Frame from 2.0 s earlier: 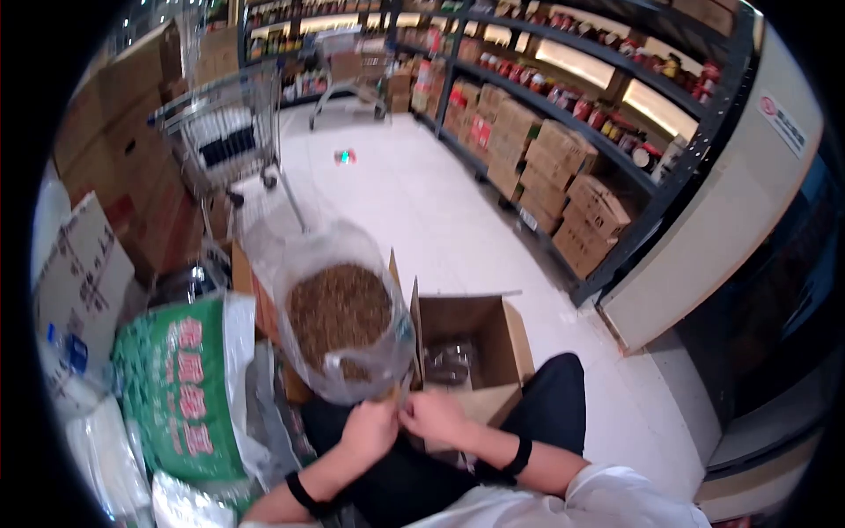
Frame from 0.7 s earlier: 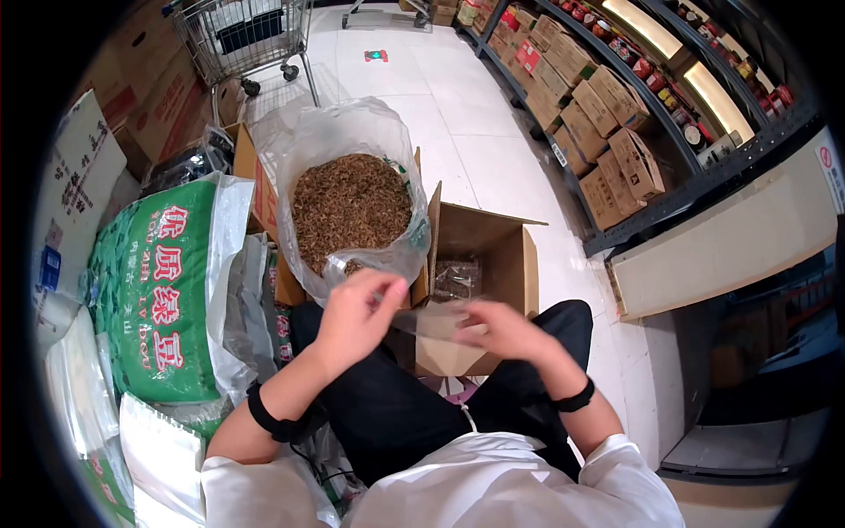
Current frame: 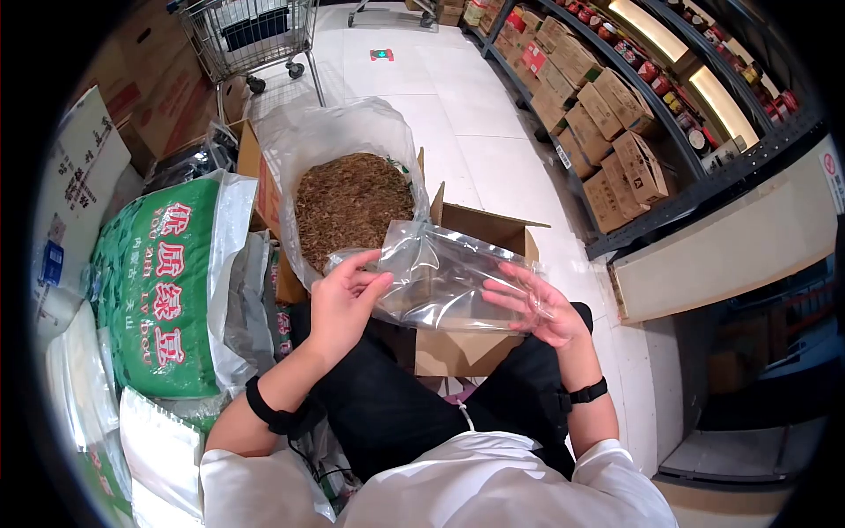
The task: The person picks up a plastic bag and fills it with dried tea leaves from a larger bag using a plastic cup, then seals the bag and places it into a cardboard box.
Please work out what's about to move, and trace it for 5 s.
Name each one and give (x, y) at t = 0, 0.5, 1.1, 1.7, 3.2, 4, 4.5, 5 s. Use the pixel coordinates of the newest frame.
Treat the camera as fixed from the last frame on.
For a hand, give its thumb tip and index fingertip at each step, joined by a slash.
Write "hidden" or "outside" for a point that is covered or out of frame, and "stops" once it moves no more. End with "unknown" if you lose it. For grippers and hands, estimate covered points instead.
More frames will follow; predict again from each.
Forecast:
small clear plastic bag: (456, 280) (461, 285) (459, 295) (455, 305) (474, 274) (438, 331) (348, 301) (192, 158)
left hand: (387, 274)/(379, 260) (393, 281)/(388, 280) (398, 293)/(399, 280) (406, 301)/(404, 286) (404, 302)/(391, 303) (414, 389)/(429, 264) (361, 322)/(371, 213) (242, 192)/(162, 135)
right hand: (536, 299)/(503, 263) (534, 298)/(502, 267) (533, 295)/(500, 275) (531, 297)/(495, 281) (564, 290)/(529, 257) (493, 344)/(446, 323) (378, 271)/(348, 256) (346, 199)/(355, 174)

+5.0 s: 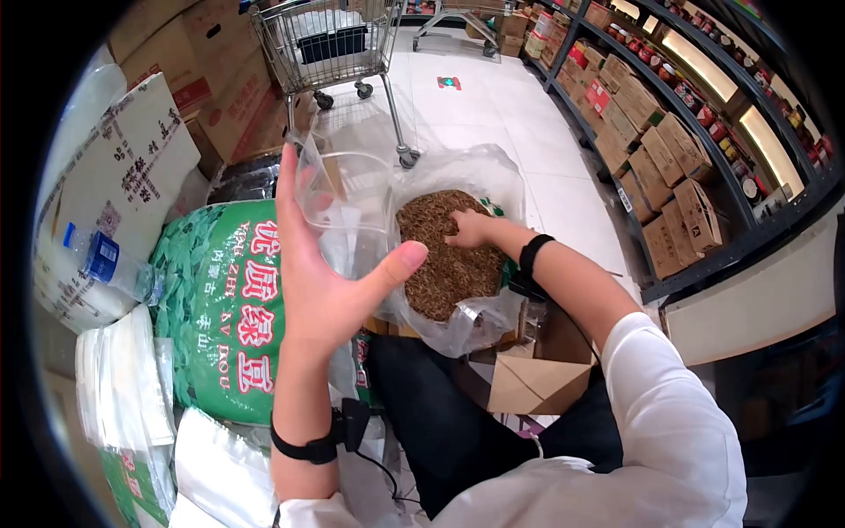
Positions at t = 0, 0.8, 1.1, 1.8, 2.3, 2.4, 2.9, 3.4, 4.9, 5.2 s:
small clear plastic bag: (346, 191) (395, 212) (451, 249) (450, 261) (447, 254) (455, 246) (445, 226) (457, 230) (453, 218) (455, 222)
handful of dried tea leaves: hidden hidden hidden hidden (481, 187) (480, 178) (477, 166) (483, 176) hidden hidden
left hand: (421, 245)/(292, 151) (454, 274)/(313, 176) (487, 297)/(403, 200) (489, 301)/(421, 212) (485, 267)/(415, 207) (491, 256)/(424, 197) (474, 246)/(428, 182) (474, 255)/(436, 189) (469, 244)/(431, 176) (463, 247)/(433, 179)
right hand: (442, 236)/(448, 211) (442, 287)/(438, 242) (451, 298)/(435, 255) (463, 307)/(447, 279) (473, 210)/(467, 187) (473, 202)/(468, 182) (471, 190)/(467, 168) (473, 199)/(472, 175) (468, 174)/(472, 182) (459, 208)/(467, 201)

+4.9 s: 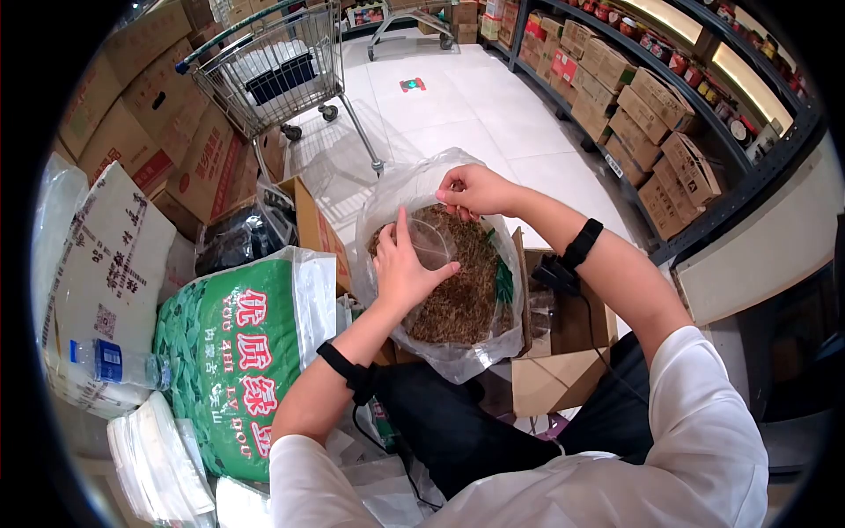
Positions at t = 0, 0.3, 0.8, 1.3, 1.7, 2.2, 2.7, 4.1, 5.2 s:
small clear plastic bag: (428, 243) (431, 246) (425, 239) (418, 233) (414, 234) (409, 236) (423, 239) hidden hidden
right hand: (432, 195)/(440, 200) (433, 229)/(442, 218) (430, 217)/(427, 215) (418, 197)/(424, 193) (426, 177)/(432, 183) (423, 288)/(430, 241) (458, 340)/(441, 288) (422, 212)/(421, 188) (411, 188)/(425, 186)

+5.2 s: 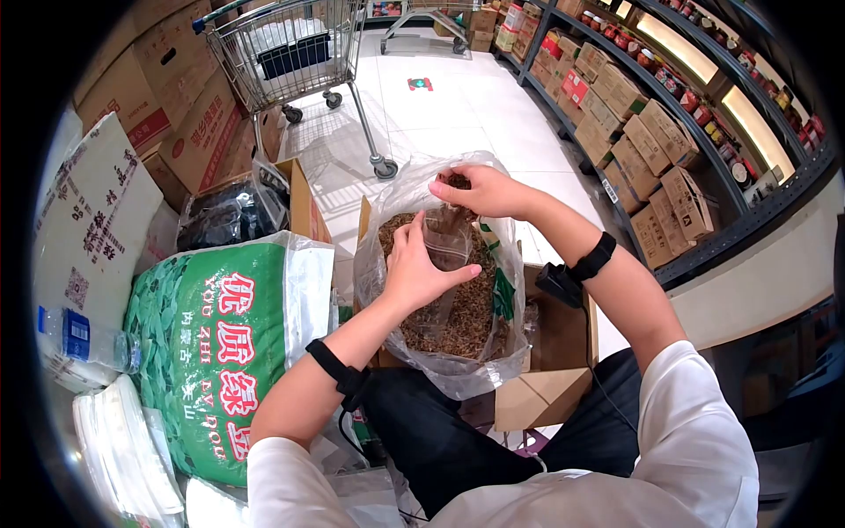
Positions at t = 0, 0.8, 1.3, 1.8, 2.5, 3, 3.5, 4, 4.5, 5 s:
small clear plastic bag: hidden (443, 246) (439, 237) (439, 238) (437, 237) (436, 236) (421, 226) (418, 234) (423, 234) (447, 248)
right hand: (430, 186)/(440, 186) (436, 176)/(435, 192) (438, 179)/(449, 184) (444, 201)/(450, 194) (443, 204)/(457, 200) (440, 199)/(446, 193) (451, 252)/(463, 259) (416, 322)/(435, 272) (455, 346)/(440, 304) (477, 253)/(474, 234)

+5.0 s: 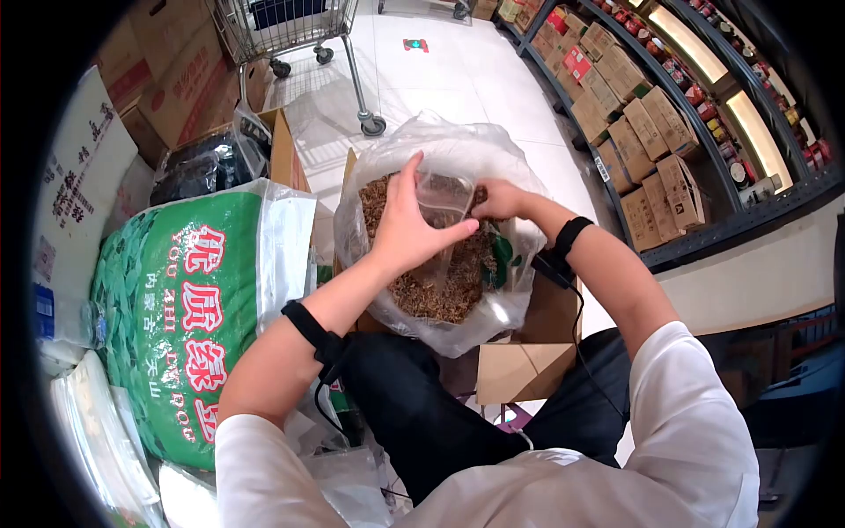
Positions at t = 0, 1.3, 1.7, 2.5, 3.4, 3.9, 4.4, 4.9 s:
small clear plastic bag: (444, 205) (440, 208) (442, 211) (439, 208) (412, 193) (409, 183) (419, 183) (420, 186)
handful of dried tea leaves: (478, 197) (457, 146) (453, 140) hidden hidden hidden hidden hidden
left hand: (470, 223)/(413, 152) (474, 229)/(402, 158) (475, 233)/(408, 159) (466, 231)/(413, 182) (441, 188)/(368, 148) (424, 197)/(365, 144) (428, 204)/(376, 145) (429, 205)/(379, 146)
right hand: (469, 215)/(467, 195) (440, 159)/(432, 139) (420, 143)/(426, 141) (434, 132)/(427, 140) (443, 130)/(433, 133) (411, 234)/(430, 195) (417, 261)/(435, 218) (412, 285)/(424, 242)

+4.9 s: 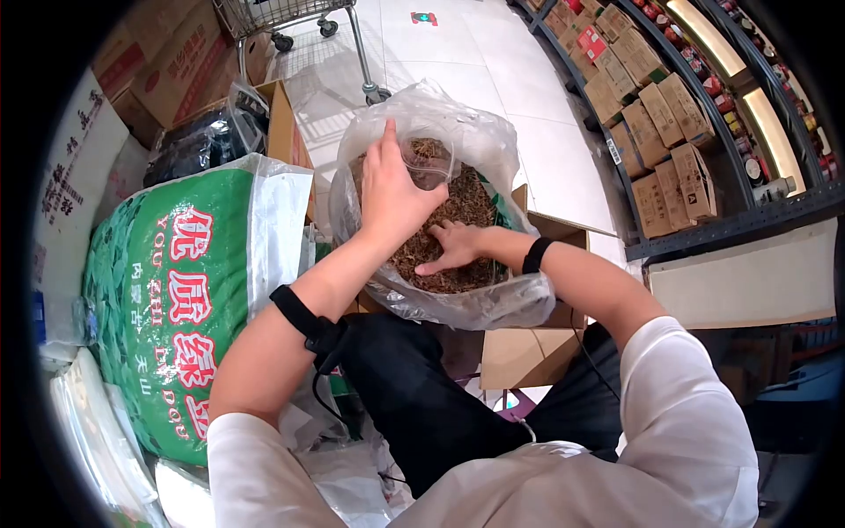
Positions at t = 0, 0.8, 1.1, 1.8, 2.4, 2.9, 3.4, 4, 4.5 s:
small clear plastic bag: (428, 161) (437, 169) (446, 171) (457, 175) (446, 171) stops
handful of dried tea leaves: hidden (433, 270) (453, 238) (486, 109) (475, 121) hidden hidden hidden hidden
left hand: (437, 182)/(383, 117) (446, 188)/(396, 119) (468, 194)/(407, 128) (476, 205)/(421, 125) (459, 204)/(401, 122) (458, 208)/(402, 126) (460, 208)/(411, 123) stops
right hand: (417, 266)/(430, 219) (439, 294)/(432, 248) (455, 255)/(445, 220) (464, 114)/(465, 111) (450, 140)/(452, 113) (450, 134)/(447, 121) (460, 97)/(459, 122) (477, 99)/(445, 107) (457, 120)/(449, 108)

